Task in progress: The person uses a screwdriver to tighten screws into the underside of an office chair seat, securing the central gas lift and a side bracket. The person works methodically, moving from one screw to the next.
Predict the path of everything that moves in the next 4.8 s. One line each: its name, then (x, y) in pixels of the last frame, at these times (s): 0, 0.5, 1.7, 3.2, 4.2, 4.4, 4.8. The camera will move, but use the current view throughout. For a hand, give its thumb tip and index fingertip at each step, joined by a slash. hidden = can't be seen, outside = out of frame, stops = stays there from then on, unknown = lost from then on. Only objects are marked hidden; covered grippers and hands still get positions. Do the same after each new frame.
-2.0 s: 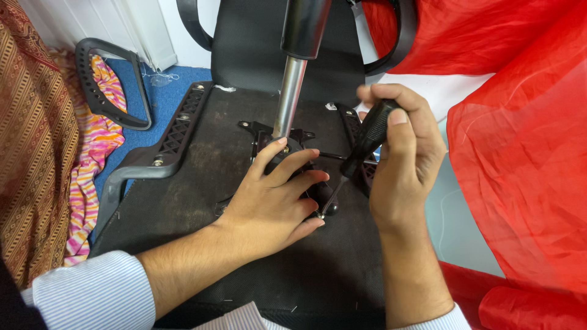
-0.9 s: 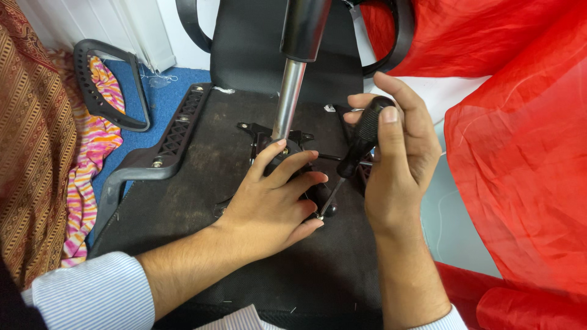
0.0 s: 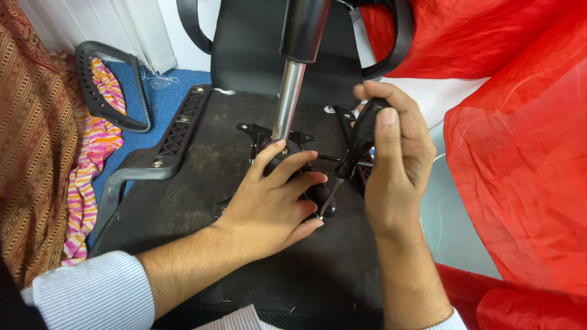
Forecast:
silver screw: (320, 218) (321, 218) (323, 217) (331, 215) stops
left hand: (319, 225)/(290, 216) (320, 226)/(292, 217) (322, 223)/(294, 217) (324, 224)/(304, 216) stops
right hand: (383, 109)/(368, 83) (375, 115)/(379, 92) (373, 111)/(376, 90) (350, 112)/(351, 82) (375, 115)/(365, 88) (372, 110)/(365, 92) (370, 109)/(368, 85)

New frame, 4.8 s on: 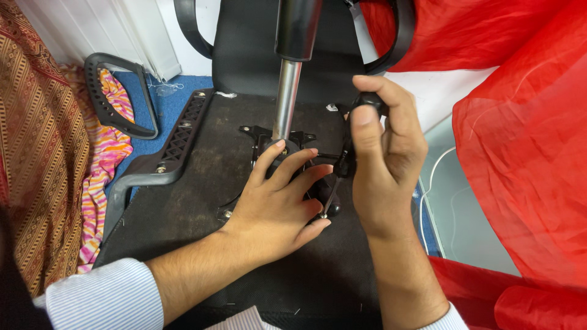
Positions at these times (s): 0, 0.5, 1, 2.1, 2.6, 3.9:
black-handled screwdriver: (348, 158) (342, 157) (342, 152) (344, 105) (349, 157) (353, 151)
left hand: (327, 225)/(303, 216) (325, 225)/(302, 216) (324, 218)/(319, 203) (409, 104)/(376, 110) (380, 86)/(409, 86) (399, 108)/(406, 81)
right hand: (361, 107)/(360, 83) (348, 119)/(361, 93) (355, 120)/(378, 78) (309, 183)/(313, 163) (311, 179)/(306, 179) (322, 170)/(312, 177)

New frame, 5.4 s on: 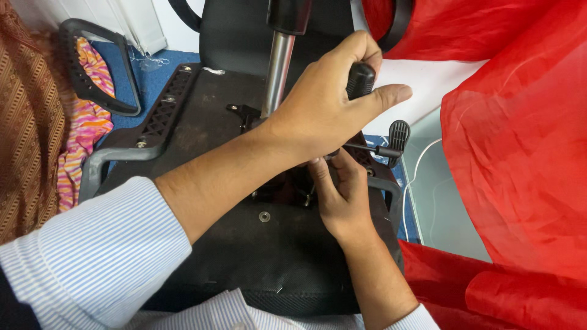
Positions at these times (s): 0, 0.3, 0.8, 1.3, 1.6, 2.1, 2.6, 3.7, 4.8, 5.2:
left hand: (409, 99)/(374, 81) (404, 75)/(382, 80) (394, 96)/(382, 72) (401, 88)/(378, 73) (372, 46)/(387, 77) (412, 116)/(368, 86) (413, 90)/(387, 91) (386, 83)/(381, 68) (380, 71)/(385, 84) (410, 111)/(362, 77)
right hand: (312, 156)/(307, 150) (314, 154)/(305, 153) (320, 152)/(308, 151) (322, 153)/(305, 156) (329, 150)/(309, 140) (313, 154)/(305, 158) (313, 155)/(305, 155) (319, 153)/(311, 149) (320, 154)/(312, 163) (316, 157)/(310, 167)

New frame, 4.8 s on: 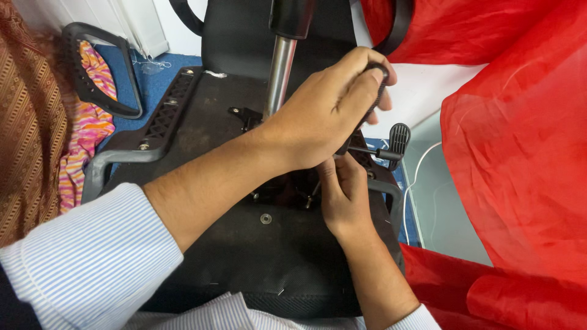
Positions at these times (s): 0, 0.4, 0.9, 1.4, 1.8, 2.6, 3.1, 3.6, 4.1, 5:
black-handled screwdriver: (349, 138) (344, 141) (339, 135) (355, 137) (337, 128) (344, 135) (378, 119) (402, 126) (397, 128) (395, 124)
silver screw: (308, 203) (310, 202) (309, 201) (310, 200) (310, 199) (307, 197) (311, 195) (318, 192) (326, 190) (273, 194)
left hand: (382, 73)/(386, 86) (412, 113)/(363, 79) (404, 77)/(384, 90) (413, 109)/(396, 85) (410, 93)/(381, 71) (398, 112)/(371, 82) (336, 94)/(337, 88) (322, 202)/(296, 191) (326, 200)/(316, 188) (268, 200)/(273, 187)
right hand: (321, 155)/(313, 164) (317, 158)/(311, 168) (320, 152)/(310, 143) (347, 146)/(343, 115) (344, 143)/(327, 127) (335, 142)/(321, 128) (361, 137)/(348, 125) (377, 136)/(377, 121) (372, 136)/(373, 120) (367, 137)/(369, 122)

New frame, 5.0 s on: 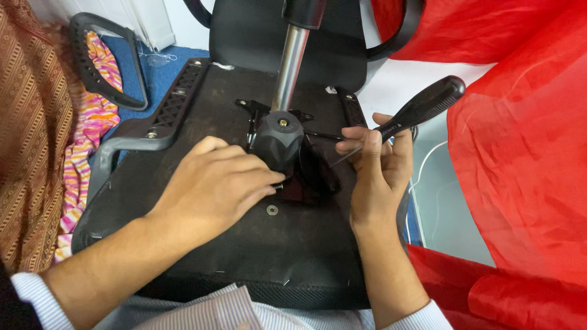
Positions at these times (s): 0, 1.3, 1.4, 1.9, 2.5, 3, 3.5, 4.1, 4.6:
black-handled screwdriver: (402, 120) (238, 120) (237, 120) (239, 120) (229, 119) (241, 116) (231, 113) (223, 109) (219, 107)
silver screw: (278, 187) (266, 187) stops
left hand: (272, 193)/(277, 180) (216, 145)/(232, 135) (217, 144)/(232, 141) (220, 144)/(232, 148) (221, 149)/(228, 157) (222, 150)/(236, 150) (221, 142)/(230, 144) (212, 75)/(228, 57) (240, 80)/(197, 52)
right hand: (373, 132)/(376, 118) (237, 78)/(218, 66) (246, 74)/(216, 80) (253, 71)/(220, 81) (220, 46)/(201, 53) (254, 51)/(233, 55) (222, 30)/(202, 43) (225, 42)/(204, 30) (210, 64)/(205, 15)

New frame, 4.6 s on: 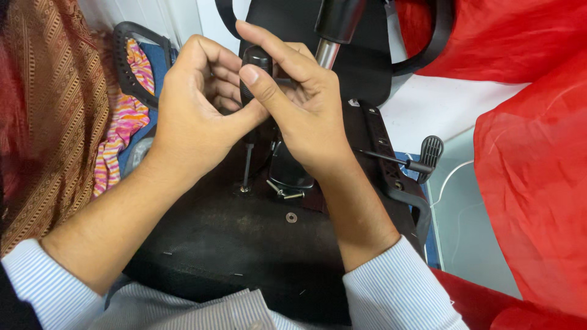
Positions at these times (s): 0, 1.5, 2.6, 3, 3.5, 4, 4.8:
left hand: (273, 95)/(236, 67) (273, 126)/(258, 109) (276, 124)/(241, 97) (263, 116)/(251, 95) (277, 121)/(246, 96) (271, 118)/(245, 101) (269, 118)/(240, 104)
right hand: (248, 79)/(247, 35) (246, 79)/(246, 37) (264, 75)/(257, 43) (253, 79)/(254, 49) (254, 74)/(244, 40) (252, 80)/(250, 37) (253, 82)/(248, 26)

